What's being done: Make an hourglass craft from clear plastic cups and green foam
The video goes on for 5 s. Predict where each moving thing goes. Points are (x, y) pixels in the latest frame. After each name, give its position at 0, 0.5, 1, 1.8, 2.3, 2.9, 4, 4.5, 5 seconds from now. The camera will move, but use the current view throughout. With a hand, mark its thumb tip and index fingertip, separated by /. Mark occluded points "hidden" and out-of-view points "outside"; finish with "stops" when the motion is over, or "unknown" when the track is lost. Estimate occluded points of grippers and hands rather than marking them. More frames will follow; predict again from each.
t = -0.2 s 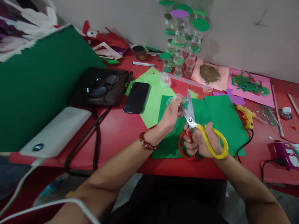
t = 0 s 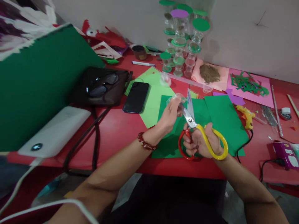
left hand: (179, 92)/(182, 104) (168, 84)/(179, 100) (173, 88)/(182, 102) (180, 92)/(181, 106) stops
right hand: (207, 120)/(185, 129) (207, 119)/(185, 129) (202, 116)/(185, 128) (206, 120)/(185, 129) (208, 121)/(185, 128) (206, 121)/(184, 129) (210, 119)/(186, 128) (207, 117)/(187, 129) (205, 113)/(186, 128)

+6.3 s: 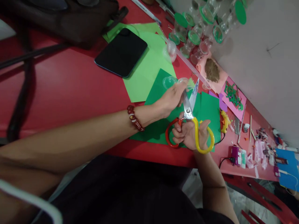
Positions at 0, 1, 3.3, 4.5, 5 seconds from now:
scissors with red and yellow handles: (189, 116) (193, 118) (191, 116) (199, 121) (194, 119)
small clear plastic cup: (183, 86) (186, 84) (183, 93) (184, 89) (186, 92)
left hand: (188, 79)/(185, 94) (190, 71)/(193, 88) (186, 84)/(184, 95) (184, 76)/(189, 87) (184, 72)/(186, 95)
right hand: (208, 115)/(181, 119) (209, 115)/(183, 120) (206, 112)/(181, 118) (217, 123)/(185, 122) (201, 118)/(185, 119)

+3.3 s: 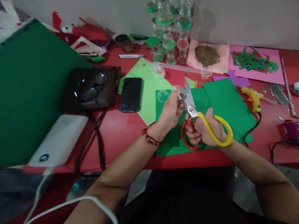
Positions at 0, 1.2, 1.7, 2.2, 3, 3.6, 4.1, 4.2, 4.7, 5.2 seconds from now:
scissors with red and yellow handles: (194, 113) (200, 115) (197, 115) (199, 115) (199, 115) (198, 116) (198, 118) (198, 118) (200, 117) (200, 115)
left hand: (178, 86)/(181, 97) (172, 81)/(179, 88) (168, 78)/(183, 95) (178, 81)/(184, 92) (175, 79)/(183, 93) (176, 81)/(184, 90) (179, 80)/(183, 94) (180, 80)/(183, 94) (168, 74)/(184, 90) (173, 75)/(184, 90)
right hand: (206, 102)/(187, 119) (220, 109)/(188, 122) (201, 111)/(190, 119) (216, 108)/(189, 120) (206, 116)/(191, 121) (218, 106)/(189, 121) (203, 120)/(188, 122) (211, 117)/(188, 123) (216, 115)/(190, 121) (221, 104)/(191, 121)

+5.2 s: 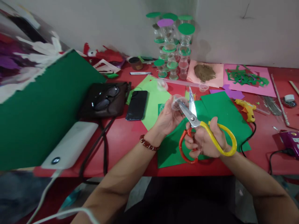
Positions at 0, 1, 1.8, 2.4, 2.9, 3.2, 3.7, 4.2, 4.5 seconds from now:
scissors with red and yellow handles: (196, 123) (196, 123) (209, 115) (199, 115) (198, 117) (198, 116) (198, 116) (196, 118) (196, 118)
small clear plastic cup: (178, 103) (163, 93) (174, 99) (164, 98) stops
left hand: (174, 90)/(183, 101) (158, 86)/(168, 93) (182, 103)/(176, 92) (175, 101)/(163, 92) (174, 101)/(165, 93) (174, 100)/(165, 93) (171, 100)/(165, 91) stops
right hand: (213, 114)/(188, 129) (213, 115)/(189, 129) (199, 120)/(202, 111) (194, 122)/(197, 112) (193, 121)/(197, 112) (193, 121)/(198, 112) (193, 121)/(197, 112) (191, 123)/(195, 114) (192, 123)/(195, 115)

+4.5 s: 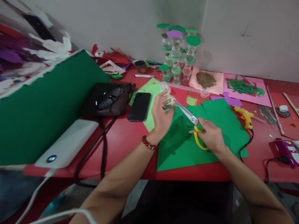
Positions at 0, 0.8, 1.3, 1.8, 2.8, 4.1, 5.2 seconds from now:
scissors with red and yellow handles: (197, 123) (201, 120) (201, 120) (201, 119) stops
left hand: (174, 104)/(170, 97) (176, 106)/(171, 96) (177, 106)/(170, 96) (176, 106)/(171, 95) (178, 109)/(174, 96) (174, 101)/(173, 90) (169, 90)/(176, 99)
right hand: (193, 127)/(196, 119) (198, 123)/(202, 114) (198, 123)/(202, 114) (199, 123)/(202, 114) (203, 122)/(204, 114) stops

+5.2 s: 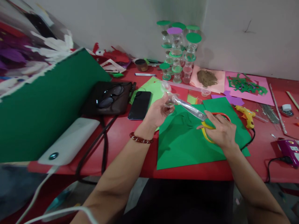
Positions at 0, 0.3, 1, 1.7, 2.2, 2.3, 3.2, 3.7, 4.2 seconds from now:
small clear plastic cup: (170, 101) (170, 102) (169, 104) (171, 105) (171, 108) (170, 106) (169, 107) (169, 107) (171, 105)
left hand: (169, 89)/(176, 97) (170, 88)/(176, 100) (169, 87)/(171, 104) (174, 92)/(173, 108) (171, 97)/(173, 107) (170, 97)/(173, 104) (171, 97)/(174, 104) (171, 98)/(175, 105) (171, 90)/(173, 103)

